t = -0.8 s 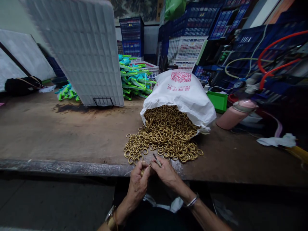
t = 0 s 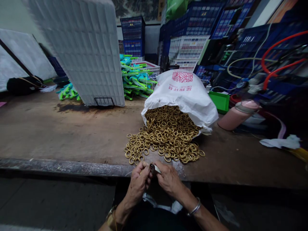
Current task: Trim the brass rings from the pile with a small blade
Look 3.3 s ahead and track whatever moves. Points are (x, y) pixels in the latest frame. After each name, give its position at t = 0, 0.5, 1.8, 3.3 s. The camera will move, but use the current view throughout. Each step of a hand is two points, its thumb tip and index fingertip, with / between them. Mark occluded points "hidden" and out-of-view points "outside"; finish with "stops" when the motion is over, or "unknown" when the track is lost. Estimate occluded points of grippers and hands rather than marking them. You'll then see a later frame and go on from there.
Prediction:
small blade with white handle: (156, 169) (153, 162) (158, 163) (159, 167)
left hand: (150, 165)/(149, 171) (149, 173)/(149, 180) (151, 163)/(151, 170) (155, 165)/(152, 173)
right hand: (159, 172)/(154, 172) (158, 165)/(153, 162) (153, 162)/(152, 165) (164, 174)/(158, 172)

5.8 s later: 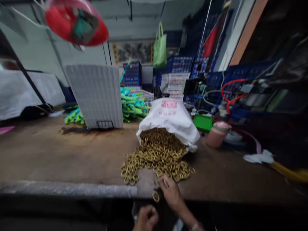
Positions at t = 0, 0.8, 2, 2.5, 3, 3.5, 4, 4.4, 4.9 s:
small blade with white handle: (166, 184) (176, 186) (166, 188) (161, 198) (163, 185) (158, 179) (160, 182) (162, 180) (161, 180)
brass ring: hidden (166, 186) (158, 193) (156, 193) (156, 193) (148, 201) hidden hidden hidden
right hand: (160, 181)/(159, 185) (168, 183)/(167, 186) (159, 188)/(160, 196) (163, 200)/(159, 203) (167, 189)/(162, 184) (165, 181)/(160, 179) (155, 180)/(155, 187) stops

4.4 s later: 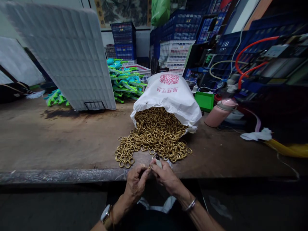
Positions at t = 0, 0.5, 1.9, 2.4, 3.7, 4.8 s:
small blade with white handle: (158, 162) (158, 161) (152, 168) (151, 172) (158, 164) (154, 163)
left hand: (148, 170)/(149, 173) (148, 167)/(148, 172) (147, 168)/(145, 175) (148, 169)/(146, 177) (144, 167)/(145, 165) (146, 169)/(147, 178)
right hand: (151, 164)/(153, 167) (150, 162)/(151, 168) (157, 174)/(151, 172) (155, 176)/(149, 174) (152, 165)/(154, 167) (147, 164)/(149, 171)

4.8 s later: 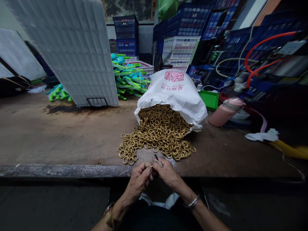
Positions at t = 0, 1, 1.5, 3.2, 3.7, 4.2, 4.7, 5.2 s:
small blade with white handle: (158, 161) (154, 164) (152, 152) hidden hidden (158, 154) (157, 164) (154, 165)
brass ring: (152, 167) (150, 170) (140, 183) hidden hidden hidden hidden hidden
left hand: (151, 167)/(151, 175) (150, 170)/(149, 178) (146, 166)/(147, 165) unknown
right hand: (151, 161)/(153, 168) (160, 170)/(154, 166) (159, 155)/(156, 153) unknown

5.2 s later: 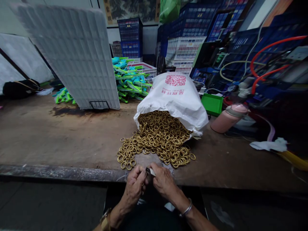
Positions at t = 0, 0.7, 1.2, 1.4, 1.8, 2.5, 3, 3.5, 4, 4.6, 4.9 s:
small blade with white handle: (151, 171) (148, 149) (158, 161) (160, 160) (156, 164) (155, 164) (154, 164) (150, 171) (153, 164) (148, 160) (157, 160)
left hand: (147, 170)/(145, 179) (143, 174)/(146, 174) (142, 167)/(142, 170) (143, 165)/(143, 165) (146, 165)/(145, 170) (148, 167)/(146, 170) (147, 171)/(148, 177) (146, 170)/(145, 175) (144, 174)/(144, 181) (138, 167)/(140, 171) (141, 166)/(140, 167)
right hand: (157, 176)/(151, 172) (154, 151)/(151, 149) (152, 159)/(152, 163) (152, 160)/(153, 164) (149, 165)/(151, 171) (148, 166)/(149, 169) (149, 163)/(151, 170) (155, 177)/(148, 174) (160, 167)/(154, 164) (154, 162)/(151, 159) (151, 157)/(152, 163)

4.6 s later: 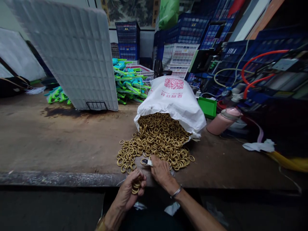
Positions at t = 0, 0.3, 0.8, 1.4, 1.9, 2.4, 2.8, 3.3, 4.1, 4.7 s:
small blade with white handle: (148, 162) (158, 163) (155, 166) (156, 166) (152, 174) (149, 170) (142, 162) (150, 164) (150, 167) (147, 175)
brass ring: hidden hidden (147, 171) (149, 172) (148, 174) (147, 181) hidden hidden hidden hidden
brass ring: hidden hidden hidden hidden hidden hidden hidden (145, 166) (143, 171) (142, 173)
left hand: (140, 170)/(142, 174) (143, 169)/(142, 170) (148, 170)/(146, 175) (148, 171)/(147, 179) (147, 172)/(146, 178) (146, 180)/(145, 188) (138, 174)/(139, 176) (139, 170)/(139, 173) (142, 170)/(143, 179) (143, 171)/(142, 178)
right hand: (155, 164)/(151, 162) (152, 160)/(153, 166) (148, 166)/(150, 172) (150, 167)/(152, 174) (156, 179)/(150, 179) (155, 176)/(150, 171) (146, 165)/(145, 158) (147, 164)/(147, 165) (144, 167)/(146, 172) (152, 181)/(145, 177)

